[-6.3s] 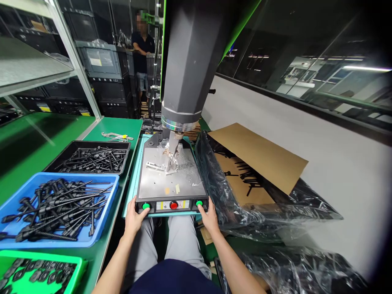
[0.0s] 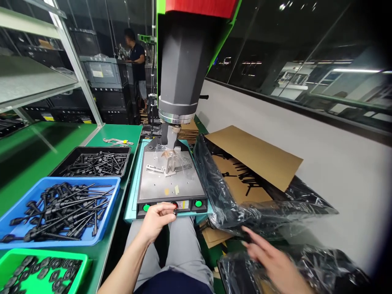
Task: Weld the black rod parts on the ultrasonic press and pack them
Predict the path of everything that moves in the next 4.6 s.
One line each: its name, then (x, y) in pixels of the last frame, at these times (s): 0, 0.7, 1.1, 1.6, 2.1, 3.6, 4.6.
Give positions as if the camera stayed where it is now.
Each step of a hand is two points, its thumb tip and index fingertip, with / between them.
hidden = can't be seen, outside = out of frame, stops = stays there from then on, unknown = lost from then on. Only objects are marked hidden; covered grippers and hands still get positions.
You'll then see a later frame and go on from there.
black plastic rod: (247, 238) (180, 223) (181, 223) (177, 199) (173, 175) (170, 161) (170, 161)
small black plastic cap: (175, 211) (176, 220) (177, 221) (175, 197) (172, 166) (172, 153) (172, 153)
left hand: (177, 218)/(175, 209) (178, 226)/(177, 218) (179, 224)/(177, 219) (176, 203)/(174, 198) (165, 161)/(160, 157) (169, 159)/(166, 151) (172, 174)/(170, 164)
right hand: (245, 239)/(236, 228) (182, 222)/(178, 224) (183, 223)/(178, 225) (177, 206)/(173, 195) (171, 167)/(171, 163) (181, 147)/(179, 150) (188, 162)/(184, 164)

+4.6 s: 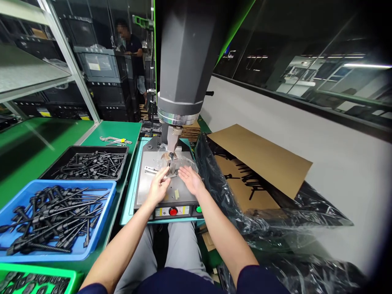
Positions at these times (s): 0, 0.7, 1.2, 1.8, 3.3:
clear plastic film: (174, 166) (174, 166) (174, 166) (174, 166) (166, 152)
left hand: (171, 179)/(170, 168) (145, 212)/(141, 199) (146, 212)/(140, 198) (145, 210)/(140, 198) (162, 151)/(162, 147)
right hand: (189, 165)/(184, 167) (202, 210)/(205, 198) (200, 210)/(206, 197) (200, 210)/(206, 197) (172, 156)/(170, 153)

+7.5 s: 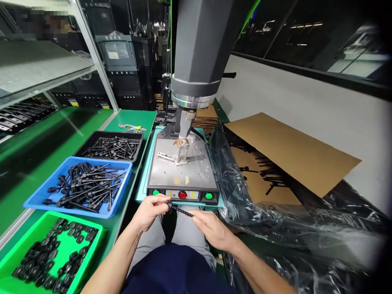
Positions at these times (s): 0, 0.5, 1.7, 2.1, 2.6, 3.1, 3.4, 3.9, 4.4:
clear plastic film: (189, 151) (189, 151) (189, 151) (189, 151) (189, 148) (186, 137) (181, 142) (181, 152) (184, 152)
black plastic rod: (182, 212) (183, 192) (185, 147) (185, 147) (182, 151) stops
small black plastic cap: (169, 205) (177, 183) (186, 139) (185, 140) (183, 142) (183, 142) (183, 142) hidden hidden
left hand: (170, 206)/(171, 199) (177, 182)/(179, 178) (185, 141)/(185, 140) (184, 141)/(184, 141) (177, 142)/(174, 141) (177, 134)/(176, 134) (169, 138)/(167, 134) (169, 156)/(166, 150) (170, 160)/(165, 151)

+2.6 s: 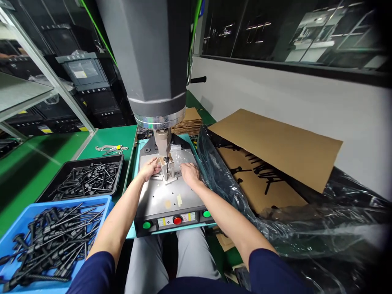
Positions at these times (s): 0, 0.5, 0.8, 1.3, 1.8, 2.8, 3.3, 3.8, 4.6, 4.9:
clear plastic film: (176, 163) (170, 152) (163, 161) (165, 172) (168, 172) (168, 172) (168, 172) (168, 172) (164, 171) (160, 165)
left hand: (160, 159)/(158, 157) (158, 151)/(158, 150) (149, 160)/(146, 154) (151, 182)/(148, 173) (153, 186)/(148, 175) (145, 224)/(134, 210) (146, 224)/(135, 210) (143, 222)/(133, 210) (158, 177)/(157, 168) (156, 169)/(156, 161)
right hand: (183, 167)/(179, 167) (182, 153)/(178, 151) (180, 164)/(173, 161) (184, 182)/(177, 179) (184, 190)/(177, 183) (207, 214)/(217, 202) (207, 215)/(217, 202) (209, 214)/(217, 203) (172, 173)/(175, 161) (167, 159)/(166, 156)

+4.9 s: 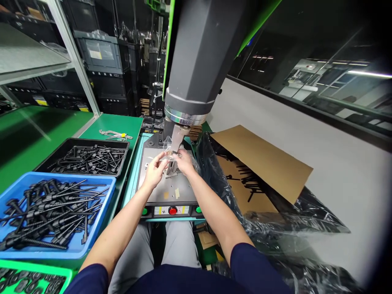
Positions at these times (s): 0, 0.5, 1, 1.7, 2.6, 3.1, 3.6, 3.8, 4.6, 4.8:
clear plastic film: (170, 156) (171, 160) (178, 166) stops
black plastic rod: (171, 163) (169, 185) (166, 196) hidden hidden hidden hidden hidden hidden hidden
small black plastic cap: hidden hidden hidden hidden hidden outside (133, 238) (149, 231) (154, 236) (152, 235)
left hand: (167, 159)/(166, 152) (160, 162)/(155, 154) (167, 205)/(168, 203) (137, 188)/(132, 183) outside outside/(20, 288) (133, 247)/(129, 235) (150, 241)/(148, 225) (153, 249)/(152, 234) (153, 244)/(152, 230)
right hand: (174, 154)/(173, 151) (173, 184)/(170, 177) (167, 189)/(165, 180) (221, 209)/(218, 203) unknown

